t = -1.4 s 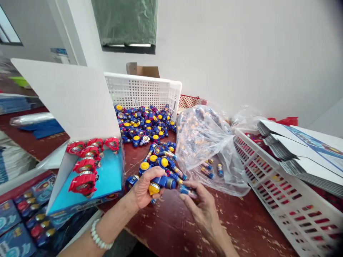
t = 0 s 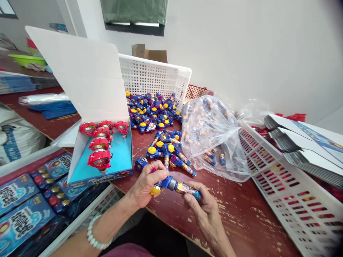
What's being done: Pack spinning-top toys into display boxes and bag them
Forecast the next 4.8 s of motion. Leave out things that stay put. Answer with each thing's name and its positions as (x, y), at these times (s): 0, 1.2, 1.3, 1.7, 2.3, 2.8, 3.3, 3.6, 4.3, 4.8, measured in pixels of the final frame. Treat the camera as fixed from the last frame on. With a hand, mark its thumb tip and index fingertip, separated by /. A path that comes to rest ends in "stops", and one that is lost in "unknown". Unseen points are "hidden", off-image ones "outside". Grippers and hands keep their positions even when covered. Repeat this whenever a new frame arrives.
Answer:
blue spinning-top launcher head: (163, 183) (169, 185) (168, 186) (168, 193) (166, 188) (165, 188) (166, 183) (163, 178) (173, 165) (178, 149)
clear candy tube with blue cap: (189, 191) (189, 195) (190, 198) (182, 211) (180, 203) (179, 202) (181, 199) (180, 191) (187, 178) (191, 162)
left hand: (169, 171)/(163, 175) (173, 179)/(169, 183) (173, 180)/(169, 184) (174, 188)/(170, 191) (172, 181)/(167, 185) (172, 184)/(169, 187) (173, 181)/(169, 185) (170, 173)/(166, 176) (179, 162)/(176, 163) (171, 131)/(168, 129)
right hand: (185, 194)/(184, 186) (191, 196)/(185, 193) (189, 198)/(183, 196) (180, 214)/(177, 213) (177, 207)/(176, 204) (176, 202)/(174, 202) (179, 201)/(177, 192) (182, 193)/(178, 190) (186, 176)/(183, 173) (192, 159)/(188, 159)

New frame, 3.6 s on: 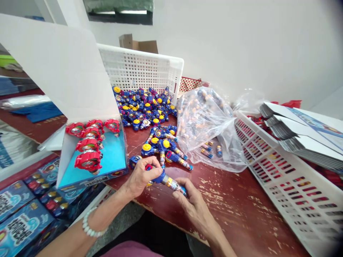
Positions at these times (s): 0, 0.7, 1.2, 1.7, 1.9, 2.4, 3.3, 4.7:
blue spinning-top launcher head: (156, 175) (167, 160) (172, 144) stops
clear candy tube with blue cap: (176, 186) (183, 172) (187, 156) (183, 161) stops
blue spinning-top launcher head: hidden hidden hidden hidden (145, 129) (161, 138) (165, 163) (169, 163)
clear candy tube with blue cap: hidden hidden hidden hidden (206, 148) (183, 157) (179, 176) (181, 179)
left hand: (163, 169)/(159, 173) (173, 157)/(169, 159) (164, 126)/(161, 124) (147, 123)/(143, 123) (149, 129)/(145, 127) (164, 128)/(160, 131) (170, 156)/(164, 159) (172, 157)/(167, 160)
right hand: (176, 188)/(172, 186) (181, 171)/(178, 168) (186, 153)/(183, 153) (196, 154)/(195, 150) (207, 150)/(206, 148) (184, 159)/(183, 152) (178, 175)/(175, 181) (185, 173)/(179, 181)

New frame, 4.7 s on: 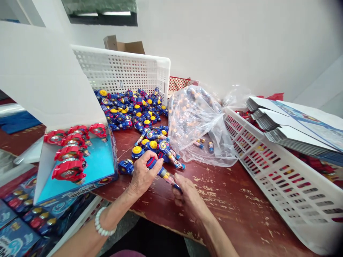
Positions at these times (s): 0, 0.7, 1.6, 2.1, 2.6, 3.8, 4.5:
blue spinning-top launcher head: (155, 166) (161, 174) (161, 165) stops
clear candy tube with blue cap: (171, 181) (176, 182) (174, 172) stops
blue spinning-top launcher head: hidden hidden (145, 118) (161, 164) (157, 170) (160, 187) (160, 192)
clear candy tube with blue cap: hidden hidden (201, 147) (179, 181) (173, 183) (175, 189) (179, 191)
left hand: (161, 159)/(156, 163) (146, 127)/(142, 121) (148, 112)/(146, 111) (164, 151)/(161, 151) (159, 160)/(158, 159) (142, 127)/(140, 119) (145, 120)/(140, 115)
right hand: (174, 174)/(169, 182) (177, 180)/(178, 174) (197, 145)/(197, 144) (177, 183)/(175, 173) (172, 184)/(170, 190) (180, 175)/(177, 168) (205, 146)/(205, 145)

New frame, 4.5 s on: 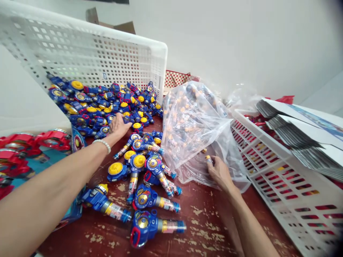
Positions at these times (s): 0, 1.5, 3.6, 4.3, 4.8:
blue spinning-top launcher head: (115, 127) outside (143, 233) stops
clear candy tube with blue cap: (210, 161) outside (172, 220) stops
blue spinning-top launcher head: hidden hidden (115, 131) (154, 182) (140, 215)
clear candy tube with blue cap: hidden hidden hidden (186, 201) (178, 235)
left hand: (132, 123)/(125, 117) outside (125, 129)/(117, 124) (155, 183)/(151, 181) (137, 230)/(133, 222)
right hand: (208, 161)/(208, 158) outside/(174, 256) (196, 153)/(195, 149) (178, 221)/(181, 201) outside/(166, 242)

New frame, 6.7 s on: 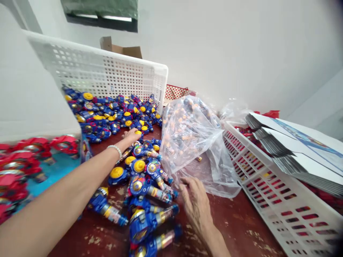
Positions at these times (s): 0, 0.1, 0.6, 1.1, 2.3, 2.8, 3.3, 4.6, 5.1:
blue spinning-top launcher head: (144, 250) (144, 250) (144, 250) (144, 250) (144, 250) (144, 250) (144, 250) (144, 250) outside
blue spinning-top launcher head: hidden hidden hidden (141, 141) outside outside outside outside hidden
clear candy tube with blue cap: hidden hidden hidden (192, 180) outside outside outside outside outside
right hand: (181, 184)/(180, 180) (190, 174)/(188, 171) (195, 161)/(194, 159) (193, 181)/(191, 172) outside/(158, 208) outside/(161, 231) outside/(149, 253) outside outside

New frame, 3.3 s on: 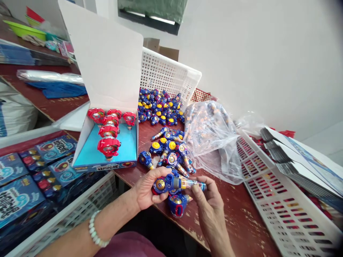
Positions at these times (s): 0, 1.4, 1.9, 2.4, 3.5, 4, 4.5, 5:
blue spinning-top launcher head: (177, 204) (177, 204) (176, 205) (208, 188) (139, 190) (127, 175) (149, 125) (128, 121)
clear candy tube with blue cap: hidden hidden hidden hidden hidden hidden (141, 142) (129, 133)
blue spinning-top launcher head: (166, 183) (156, 174) (60, 157) (57, 174) (112, 211) (101, 201) (91, 191) (82, 182)
clear candy tube with blue cap: (193, 185) (171, 191) (102, 168) (50, 222) (70, 232) (66, 223) (63, 215) (59, 207)
left hand: (171, 169)/(170, 175) (161, 174)/(160, 163) (65, 152)/(59, 145) (68, 171)/(87, 157) (129, 191)/(130, 208) unknown
right hand: (194, 184)/(196, 180) (177, 191)/(173, 187) (177, 214)/(171, 196) (194, 193)/(202, 179) (125, 206)/(113, 180) (121, 182)/(108, 162) (136, 128)/(143, 116) (123, 126)/(121, 114)

